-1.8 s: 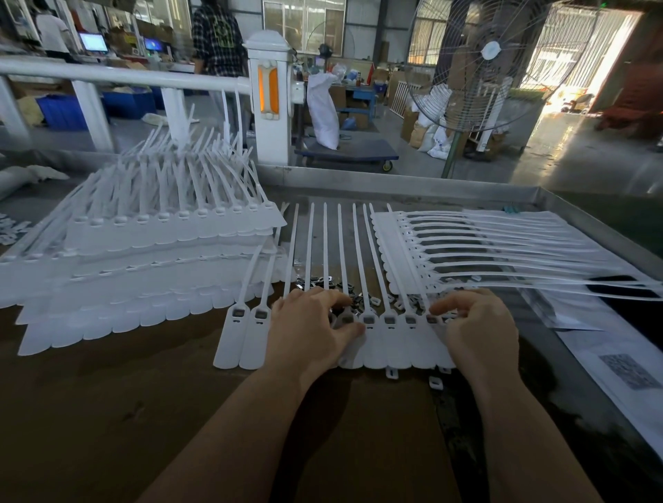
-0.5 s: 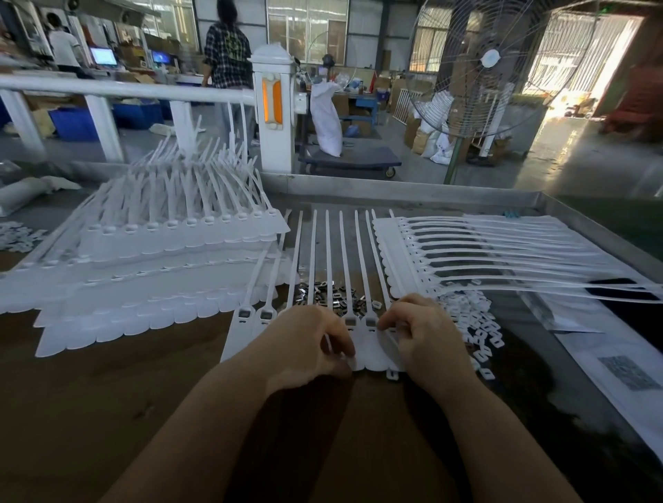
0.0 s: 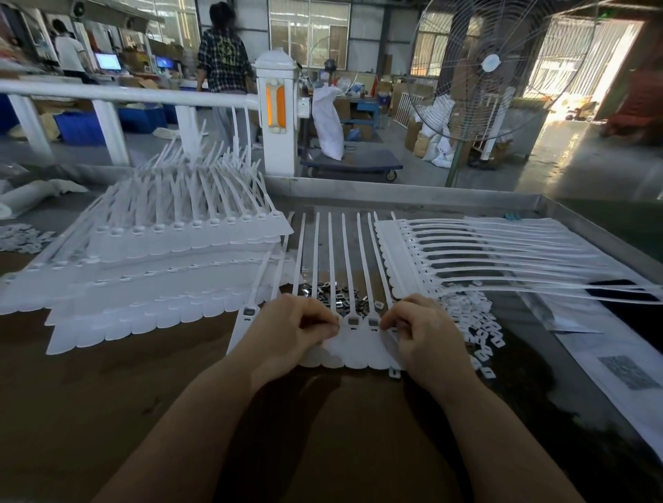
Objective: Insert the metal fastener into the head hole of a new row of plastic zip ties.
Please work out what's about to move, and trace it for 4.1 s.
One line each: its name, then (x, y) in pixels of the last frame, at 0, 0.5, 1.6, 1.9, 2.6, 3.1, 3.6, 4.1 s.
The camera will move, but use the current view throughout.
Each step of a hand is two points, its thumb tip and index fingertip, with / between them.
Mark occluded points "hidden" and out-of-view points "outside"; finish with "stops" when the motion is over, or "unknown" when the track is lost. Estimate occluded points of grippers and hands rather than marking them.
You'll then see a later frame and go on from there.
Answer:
small white square fastener: (339, 324) (252, 304) (251, 314) (253, 311) (257, 307) (257, 307) (254, 308) (255, 313)
left hand: (339, 327)/(347, 324) (249, 288)/(252, 282) (254, 304)/(254, 302) (255, 300)/(252, 292) (259, 297)/(261, 291) (257, 292)/(258, 295) (253, 300)/(253, 291) (255, 305)/(257, 294)

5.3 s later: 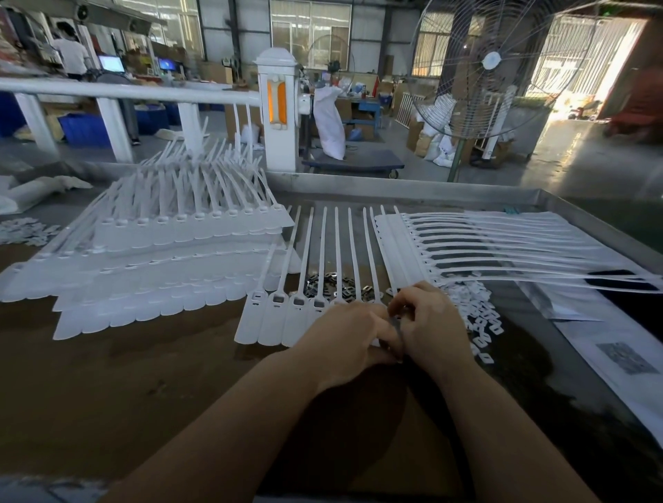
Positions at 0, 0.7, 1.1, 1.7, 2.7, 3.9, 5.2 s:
small white square fastener: (399, 356) (301, 280) (281, 274) (277, 295) (280, 301) stops
left hand: (401, 352)/(410, 351) (293, 273)/(302, 269) (272, 271)/(282, 259) (270, 281)/(272, 281) (277, 291)/(276, 286) (283, 297)/(280, 287) (290, 294)/(288, 289)
right hand: (398, 307)/(391, 314) (402, 310)/(388, 314) (404, 307)/(388, 313) (406, 308)/(388, 313) (407, 308)/(389, 313) (404, 308)/(389, 313) (466, 297)/(458, 290)

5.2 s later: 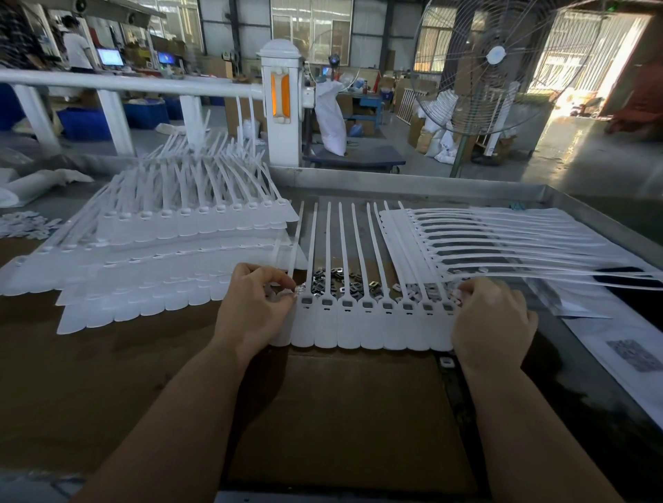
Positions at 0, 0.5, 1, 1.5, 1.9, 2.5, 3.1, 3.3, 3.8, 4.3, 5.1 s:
small white square fastener: hidden (379, 294) (362, 308) (331, 287) (323, 287) (317, 283) (308, 291) (307, 295) stops
left hand: (297, 288)/(296, 283) (341, 296)/(341, 283) (360, 306)/(362, 301) (328, 289)/(331, 286) (327, 295)/(325, 284) (317, 281)/(323, 275) (303, 276)/(301, 275) (305, 282)/(304, 282) (310, 291)/(310, 289) (313, 291)/(307, 283) (308, 289)/(305, 284)
right hand: (476, 292)/(468, 285) (384, 294)/(378, 290) (366, 305)/(356, 300) (372, 305)/(364, 300) (372, 308)/(362, 302) (372, 311)/(361, 304) (368, 312)/(360, 304) (368, 312)/(362, 304) (367, 312)/(360, 304) (373, 304)/(366, 300) (476, 306)/(468, 300)

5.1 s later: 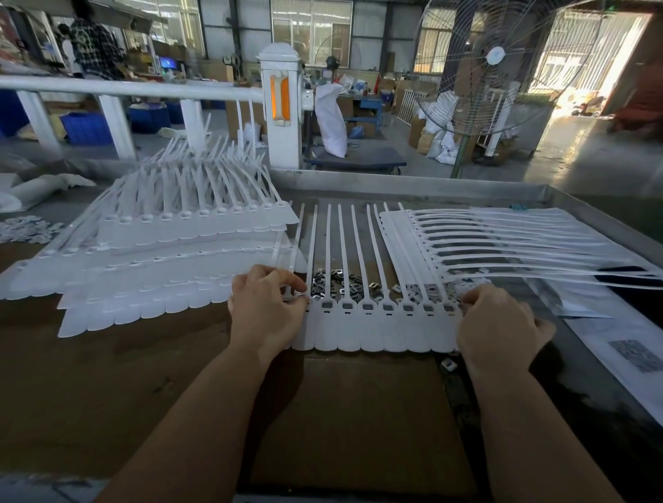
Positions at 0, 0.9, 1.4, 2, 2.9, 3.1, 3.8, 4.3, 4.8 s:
small white square fastener: hidden (364, 303) (357, 309) (336, 295) (329, 303) (330, 303) (329, 306) hidden hidden
left hand: (307, 291)/(304, 286) (350, 301)/(359, 289) (355, 311)/(364, 305) (334, 295)/(343, 286) (325, 290)/(324, 284) (326, 290)/(326, 286) (321, 297)/(330, 295) (333, 297)/(336, 290) (333, 297)/(332, 297)
right hand: (475, 307)/(467, 301) (369, 306)/(363, 301) (355, 315)/(353, 306) (367, 312)/(362, 308) (361, 319)/(356, 315) stops

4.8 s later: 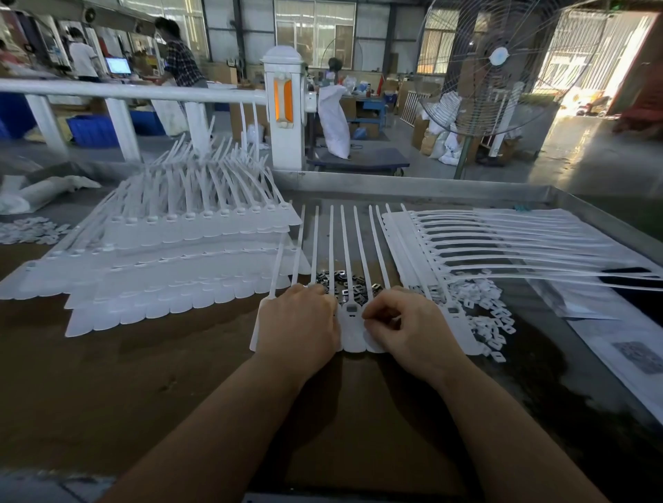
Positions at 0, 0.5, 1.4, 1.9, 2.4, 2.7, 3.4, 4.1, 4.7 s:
small white square fastener: hidden hidden hidden (393, 296) (382, 305) (363, 295) (355, 305) (354, 305) hidden
left hand: (336, 298)/(334, 298) (330, 297)/(334, 296) (325, 297)/(332, 294) (360, 288)/(373, 273) (380, 305)/(386, 291) (360, 287)/(365, 277) (351, 295)/(357, 287) (348, 297)/(356, 291) (355, 304)/(359, 291)
right hand: (364, 319)/(361, 316) (409, 291)/(405, 289) (453, 283)/(451, 271) (395, 299)/(389, 291) (386, 303)/(382, 294) (383, 306)/(379, 300) (383, 303)/(380, 297) (385, 302)/(380, 296) (389, 303)/(379, 298)

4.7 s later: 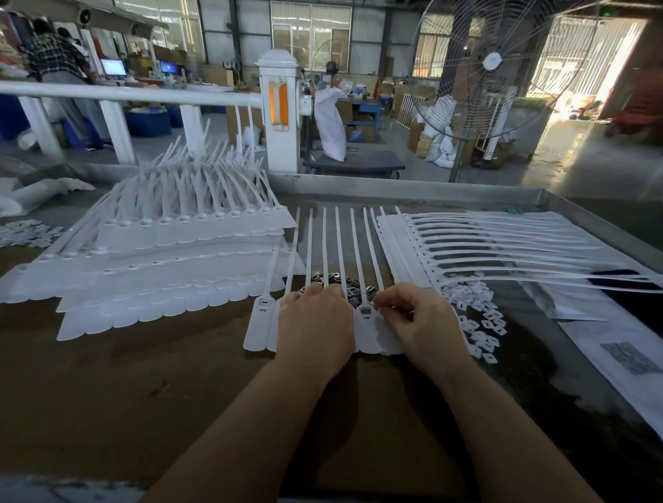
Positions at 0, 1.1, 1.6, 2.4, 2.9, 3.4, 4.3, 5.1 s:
small white square fastener: hidden (371, 303) (364, 304) (372, 303) (372, 302) (367, 300) (363, 303) (356, 306)
left hand: (349, 306)/(352, 293) (367, 302)/(372, 295) (357, 291)/(361, 286) (371, 302)/(374, 295) (369, 299)/(376, 290) (370, 304)/(372, 288) (358, 294)/(362, 285) (354, 289)/(356, 283)
right hand: (382, 305)/(372, 300) (373, 308)/(367, 297) (377, 309)/(370, 301) (375, 302)/(372, 300) (375, 303)/(369, 299) (372, 304)/(368, 298) (432, 297)/(426, 284) (430, 307)/(412, 293)

